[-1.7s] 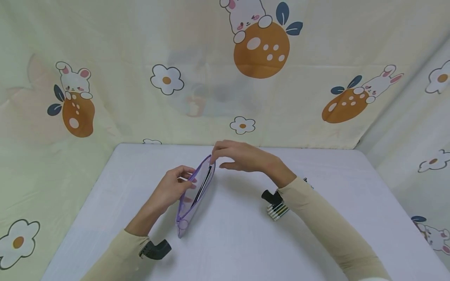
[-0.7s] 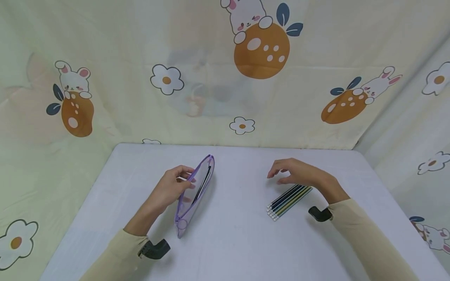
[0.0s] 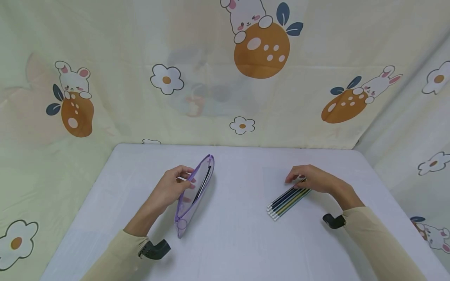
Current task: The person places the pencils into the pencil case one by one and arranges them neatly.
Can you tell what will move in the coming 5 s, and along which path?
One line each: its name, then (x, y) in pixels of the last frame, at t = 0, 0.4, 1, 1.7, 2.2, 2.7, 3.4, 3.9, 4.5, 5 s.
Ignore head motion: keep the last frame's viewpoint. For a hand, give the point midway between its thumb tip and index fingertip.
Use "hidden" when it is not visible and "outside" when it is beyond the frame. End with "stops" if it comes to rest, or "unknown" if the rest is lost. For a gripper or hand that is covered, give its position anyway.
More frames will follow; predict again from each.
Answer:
black pencil: (285, 194) (285, 193) (285, 191) (282, 189) (279, 186) (272, 179) (253, 171) (237, 170) (220, 171) (209, 177)
right hand: (295, 184) (296, 182) (299, 184) (298, 184) (296, 181) (289, 175) (270, 166) (257, 161) (241, 158) (229, 161)

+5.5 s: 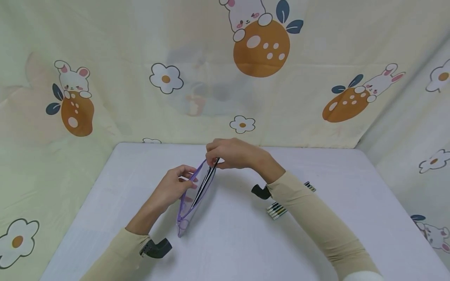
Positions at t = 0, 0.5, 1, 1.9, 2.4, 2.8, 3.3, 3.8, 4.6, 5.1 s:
dark blue pencil: (288, 196) (288, 196) (288, 196) (288, 196) (288, 196) (287, 194) (284, 192) (282, 188) (264, 177) (248, 173)
right hand: (222, 167) (218, 170) (231, 165) (276, 177) (295, 181) (301, 184) (303, 185) (301, 183) (280, 172) (266, 164)

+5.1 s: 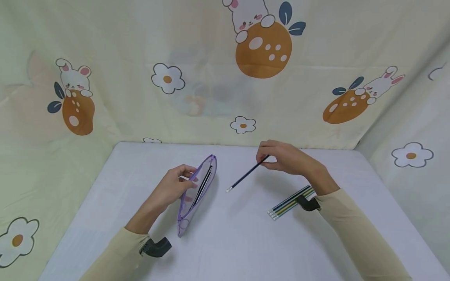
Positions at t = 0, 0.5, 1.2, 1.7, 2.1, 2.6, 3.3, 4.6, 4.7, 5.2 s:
dark blue pencil: (248, 173) (229, 174) (210, 179) (204, 184) (201, 188) (203, 185) hidden hidden hidden hidden
right hand: (266, 165) (250, 162) (230, 163) (221, 167) (218, 171) (227, 167) (272, 176) (298, 188) stops

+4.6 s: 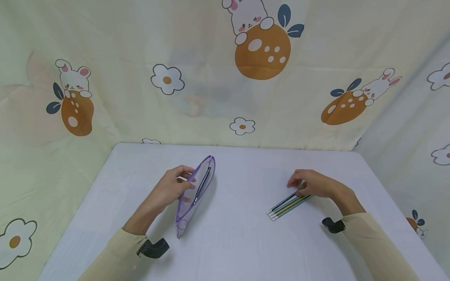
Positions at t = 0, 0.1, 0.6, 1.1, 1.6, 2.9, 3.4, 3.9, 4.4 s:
dark blue pencil: (287, 199) (285, 198) (284, 196) (280, 192) (266, 182) (214, 175) (205, 182) (201, 189) (203, 187)
right hand: (297, 189) (298, 189) (299, 189) (296, 185) (282, 176) (236, 160) (225, 163) (218, 172) (221, 169)

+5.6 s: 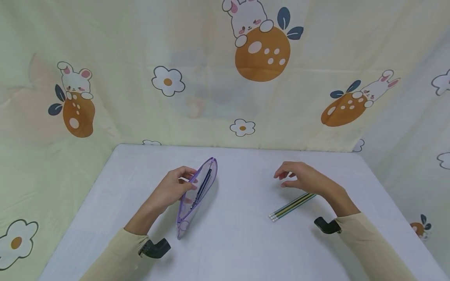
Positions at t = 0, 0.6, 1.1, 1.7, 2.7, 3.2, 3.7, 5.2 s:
teal pencil: (290, 203) (290, 203) (288, 201) (288, 200) (287, 198) (275, 187) (251, 179) (203, 189)
right hand: (283, 182) (301, 189) (302, 193) (303, 194) (302, 192) (289, 181) (267, 171) (222, 172)

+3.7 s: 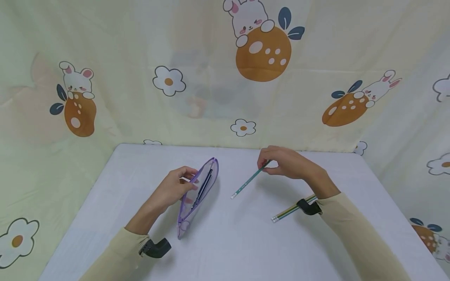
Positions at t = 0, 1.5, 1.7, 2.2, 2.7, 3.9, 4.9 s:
teal pencil: (251, 179) (204, 188) stops
right hand: (267, 171) (223, 171) (220, 174) (220, 171) (246, 174) (300, 192) (306, 196)

